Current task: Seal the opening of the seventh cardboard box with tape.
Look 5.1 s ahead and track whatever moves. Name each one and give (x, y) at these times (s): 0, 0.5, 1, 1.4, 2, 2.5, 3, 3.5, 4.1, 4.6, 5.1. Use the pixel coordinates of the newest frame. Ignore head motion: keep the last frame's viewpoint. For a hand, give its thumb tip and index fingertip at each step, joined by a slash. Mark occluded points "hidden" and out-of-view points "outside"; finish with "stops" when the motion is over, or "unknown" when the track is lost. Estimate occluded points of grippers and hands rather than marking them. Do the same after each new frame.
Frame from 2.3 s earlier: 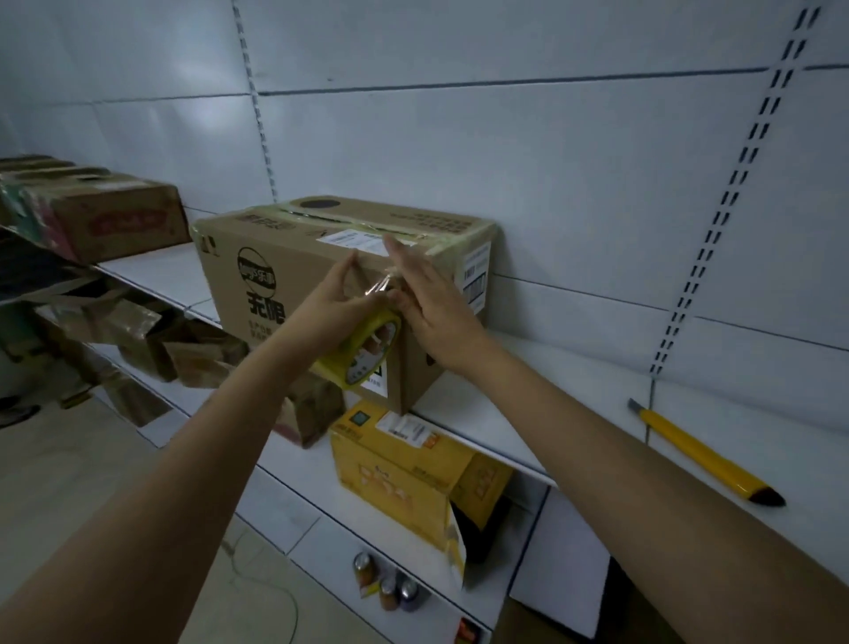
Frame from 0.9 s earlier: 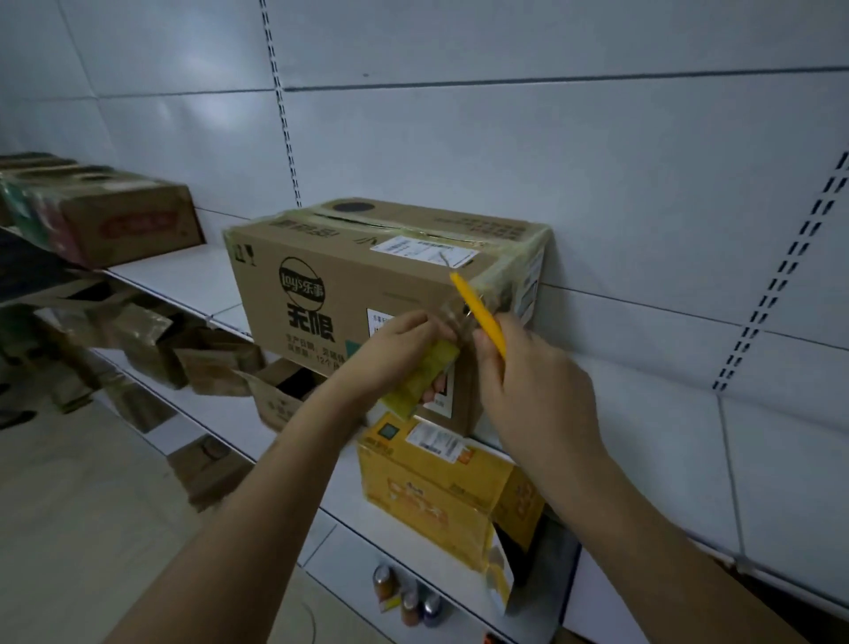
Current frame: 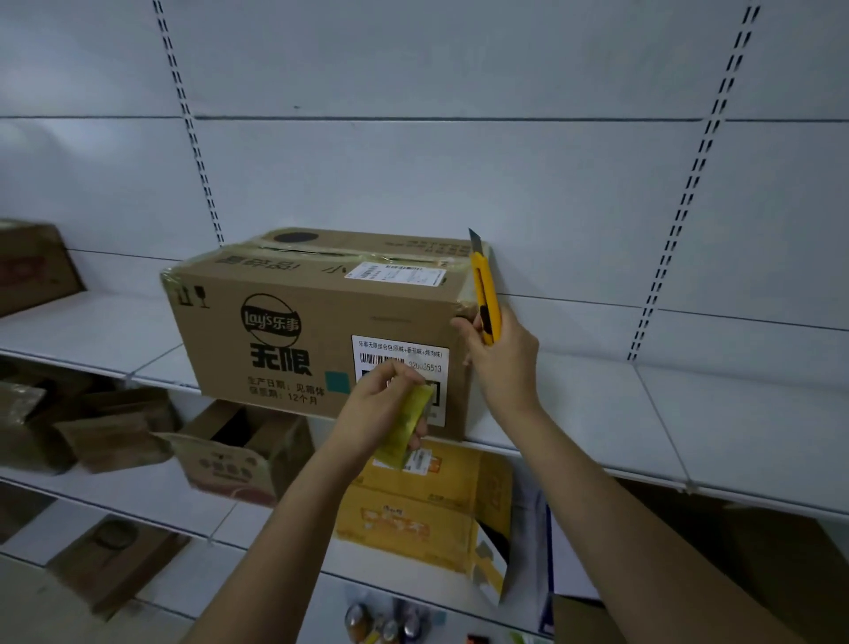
brown Lay's cardboard box: (325, 325) (325, 325) (325, 325) (325, 325) (325, 325) (325, 325) (325, 325) (325, 325) (336, 326) (335, 323) (292, 357)
yellow tape roll: (405, 424) (455, 425) (541, 470) (538, 507) (539, 501) (537, 503) (532, 504) (523, 495) stops
yellow utility knife: (486, 295) (541, 364) (617, 417) stops
left hand: (414, 372)/(421, 384) (474, 372)/(478, 387) (556, 422)/(562, 429) (552, 459)/(554, 458) (544, 442)/(518, 412) (535, 434)/(505, 409) (542, 456)/(503, 410) (521, 447)/(500, 408) (477, 308)/(457, 293) (412, 333)/(407, 336) (179, 341)/(151, 356)
right hand: (452, 319)/(472, 325) (527, 365)/(537, 381) (591, 384)/(577, 384) (547, 441)/(553, 443) (542, 445)/(538, 447) (536, 442)/(547, 406) (540, 436)/(539, 409) (530, 435)/(529, 408) (477, 283)/(459, 272) (467, 243)/(505, 242) (389, 278)/(367, 289)

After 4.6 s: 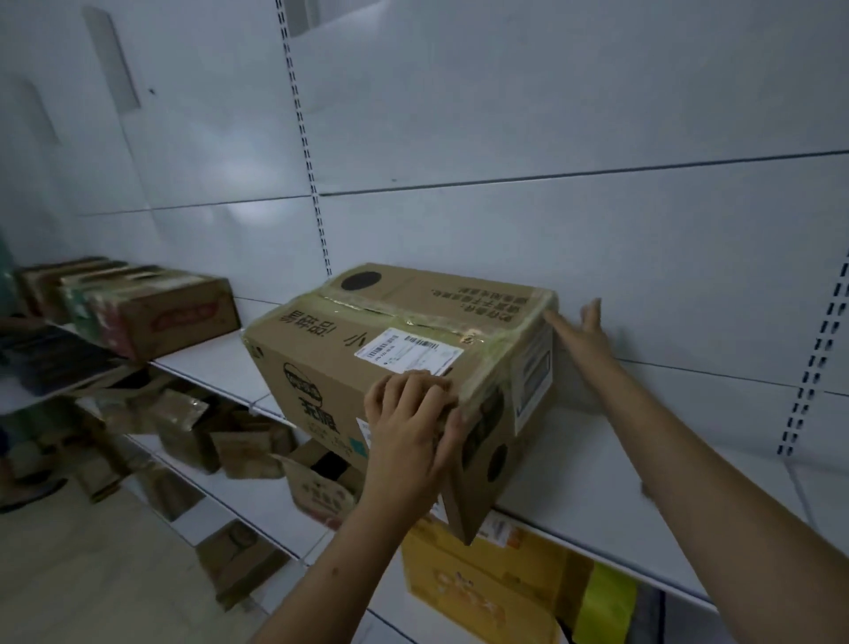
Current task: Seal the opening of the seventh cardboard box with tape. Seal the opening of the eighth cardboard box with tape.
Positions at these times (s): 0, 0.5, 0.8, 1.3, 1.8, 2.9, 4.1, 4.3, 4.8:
brown Lay's cardboard box: (405, 378) (361, 407) (279, 383) (144, 343) (151, 333) (76, 322) hidden hidden hidden
left hand: (455, 404)/(455, 404) (251, 395)/(237, 403) (148, 381)/(157, 385) (54, 327)/(78, 337) (56, 295)/(43, 332) (164, 318)/(173, 318) outside outside outside
right hand: (541, 305)/(592, 301) (453, 339)/(431, 349) (359, 341)/(341, 329) (187, 307)/(195, 298) (178, 325)/(197, 295) (219, 309)/(230, 306) outside outside outside

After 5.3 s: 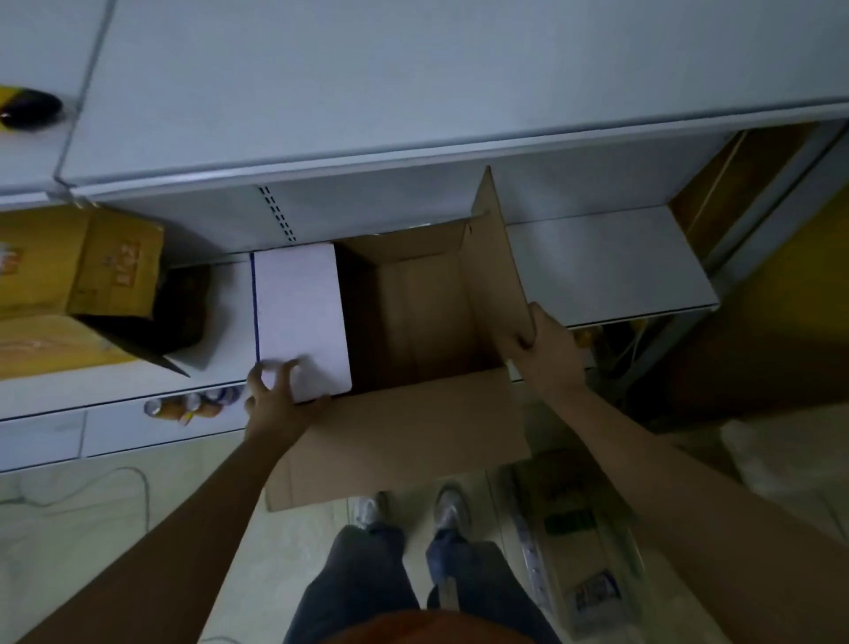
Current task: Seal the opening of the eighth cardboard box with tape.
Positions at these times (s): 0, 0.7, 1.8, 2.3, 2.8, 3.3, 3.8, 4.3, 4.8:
white HORSH cardboard box: (391, 339) (383, 342) (369, 318) (363, 306) (358, 305) (360, 291) (368, 296) stops
left hand: (329, 401)/(300, 364) (334, 236)/(301, 183) (327, 297)/(316, 292) (294, 347)/(285, 346) (293, 331)/(280, 291) (297, 311)/(289, 280) (271, 301)/(247, 269) outside outside
right hand: (510, 334)/(519, 332) (495, 398)/(509, 344) (528, 305)/(509, 322) (502, 252)/(504, 275) (444, 334)/(432, 266) (419, 307)/(434, 266) (375, 275)/(391, 238) outside outside

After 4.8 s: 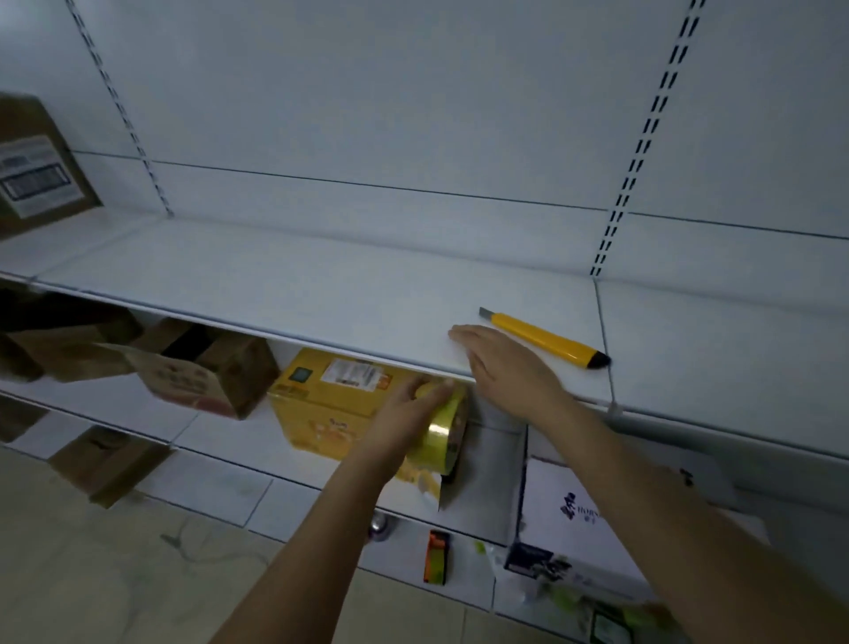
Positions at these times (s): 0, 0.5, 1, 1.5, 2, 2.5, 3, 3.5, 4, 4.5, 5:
yellow tape roll: (439, 426) (409, 418) (407, 465) (620, 522) (688, 498) (689, 498) (699, 498) (705, 498) (634, 475) (595, 477) (599, 479)
left hand: (455, 381)/(450, 382) (415, 370)/(398, 378) (451, 419)/(454, 425) (634, 562)/(642, 497) (686, 509)/(697, 479) (685, 504)/(667, 484) (696, 496)/(670, 490) (701, 496)/(668, 481) (624, 473)/(619, 454) (580, 463)/(597, 448) (583, 476)/(602, 449)
right hand: (472, 348)/(455, 328) (478, 349)/(458, 333) (451, 396)/(456, 412) (689, 521)/(689, 538) (753, 507)/(748, 516) (746, 522)/(754, 528) (735, 523)/(734, 527) (737, 525)/(725, 530) (736, 508)/(725, 521) (736, 510)/(730, 526) (640, 512)/(678, 501)

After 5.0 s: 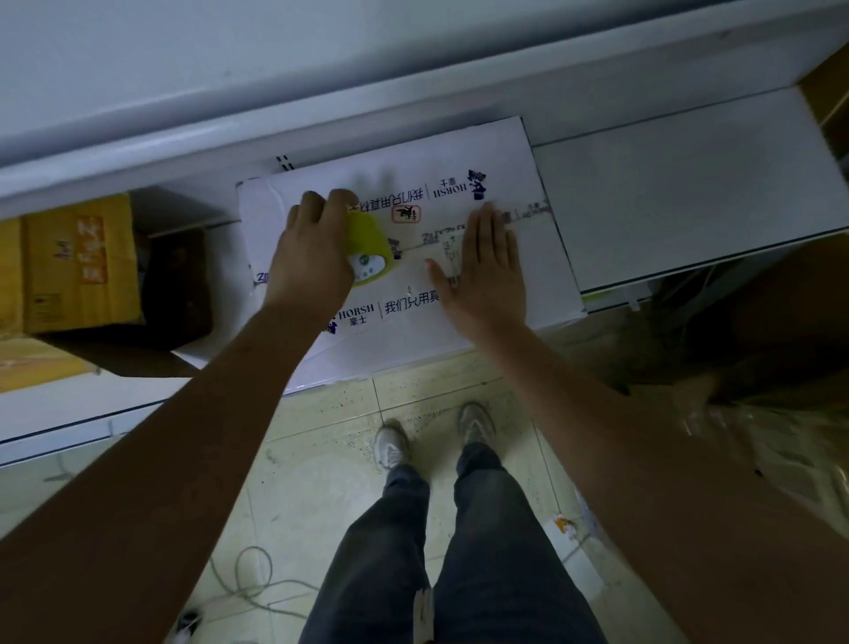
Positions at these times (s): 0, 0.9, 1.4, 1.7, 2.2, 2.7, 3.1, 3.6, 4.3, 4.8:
yellow tape roll: (361, 247) (174, 306) (278, 311) (336, 313) (354, 311) (352, 314) (350, 316) (350, 316) (398, 317) (383, 324)
yellow utility knife: outside outside outside outside outside outside outside (451, 339) (491, 303) (416, 272)
white HORSH cardboard box: (405, 252) (405, 252) (426, 249) (477, 251) (493, 234) (517, 237) stops
left hand: (332, 259)/(347, 199) (144, 311)/(142, 272) (259, 332)/(252, 284) (320, 331)/(314, 284) (342, 342)/(334, 279) (32, 377)/(61, 359) outside (267, 354)/(278, 346) (435, 295)/(435, 288) (406, 307)/(414, 307)
right hand: (433, 260)/(483, 215) (426, 274)/(475, 214) (457, 266)/(500, 200) (432, 267)/(502, 213) (398, 300)/(372, 253) outside outside (452, 388)/(466, 362) (478, 324)/(523, 283) (414, 291)/(432, 288)

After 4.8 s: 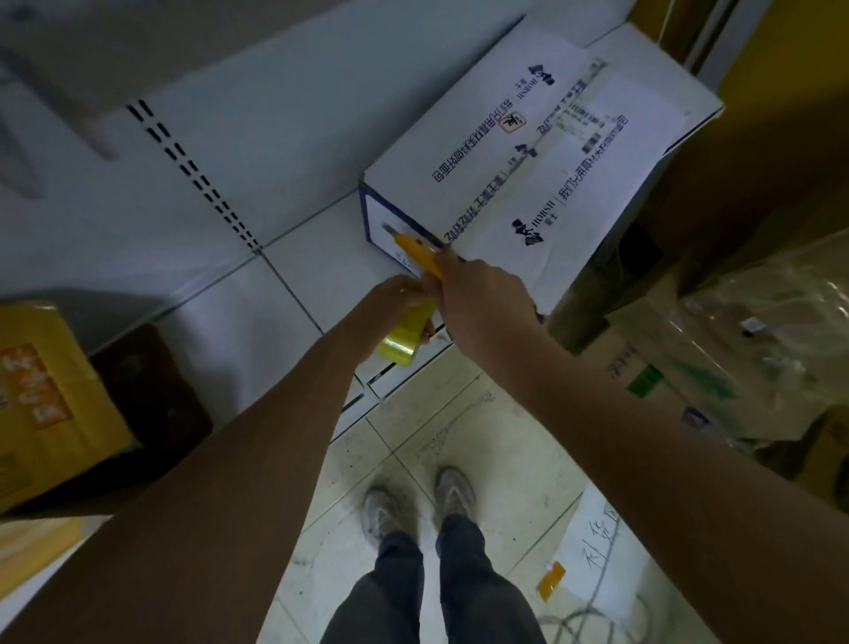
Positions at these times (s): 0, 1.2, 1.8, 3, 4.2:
yellow tape roll: (409, 329) (352, 381) (405, 386) (625, 156) (685, 169)
yellow utility knife: (427, 259) (403, 248) (554, 298) (580, 158) (708, 73)
white HORSH cardboard box: (517, 166) (524, 199) (498, 234) (434, 239) (434, 239)
left hand: (425, 303)/(431, 300) (347, 323)/(362, 330) (388, 301)/(413, 308) (599, 135)/(591, 118) (689, 125)/(585, 131)
right hand: (438, 274)/(449, 268) (409, 268)/(427, 251) (565, 313)/(570, 272) (596, 191)/(585, 151) (542, 48)/(543, 65)

